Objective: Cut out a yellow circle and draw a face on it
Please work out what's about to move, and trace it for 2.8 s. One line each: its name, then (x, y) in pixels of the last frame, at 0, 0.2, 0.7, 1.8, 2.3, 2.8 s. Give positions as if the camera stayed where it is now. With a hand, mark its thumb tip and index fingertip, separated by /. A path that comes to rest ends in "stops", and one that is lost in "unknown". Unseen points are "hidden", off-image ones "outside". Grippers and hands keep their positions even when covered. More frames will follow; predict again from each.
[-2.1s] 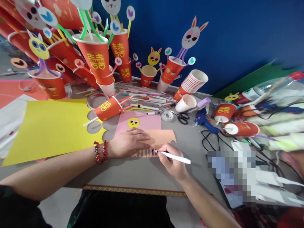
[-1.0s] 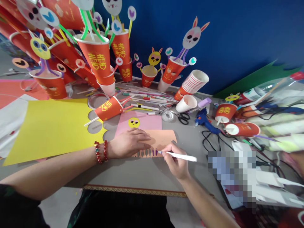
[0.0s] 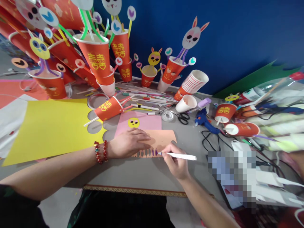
white marker with purple tip: (179, 156) (178, 155) (178, 155) (195, 153) (192, 150) (192, 151)
left hand: (141, 146)/(150, 148) (141, 147)/(151, 148) (141, 146)/(151, 148) (144, 150)/(151, 149) (118, 115)/(128, 108) (151, 113)/(153, 115)
right hand: (164, 152)/(165, 157) (164, 150)/(164, 156) (164, 151)/(164, 156) (182, 142)/(181, 144) (180, 142)/(177, 141) (187, 143)/(180, 141)

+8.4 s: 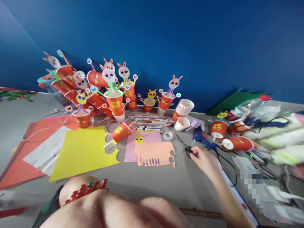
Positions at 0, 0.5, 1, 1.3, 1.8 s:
black-handled scissors: (189, 149) (190, 157) (191, 160) (192, 160) (200, 170)
right hand: (191, 152)/(191, 151) (195, 163)/(196, 163) (195, 165)/(196, 166) (197, 167)/(198, 167) (200, 171)/(199, 171)

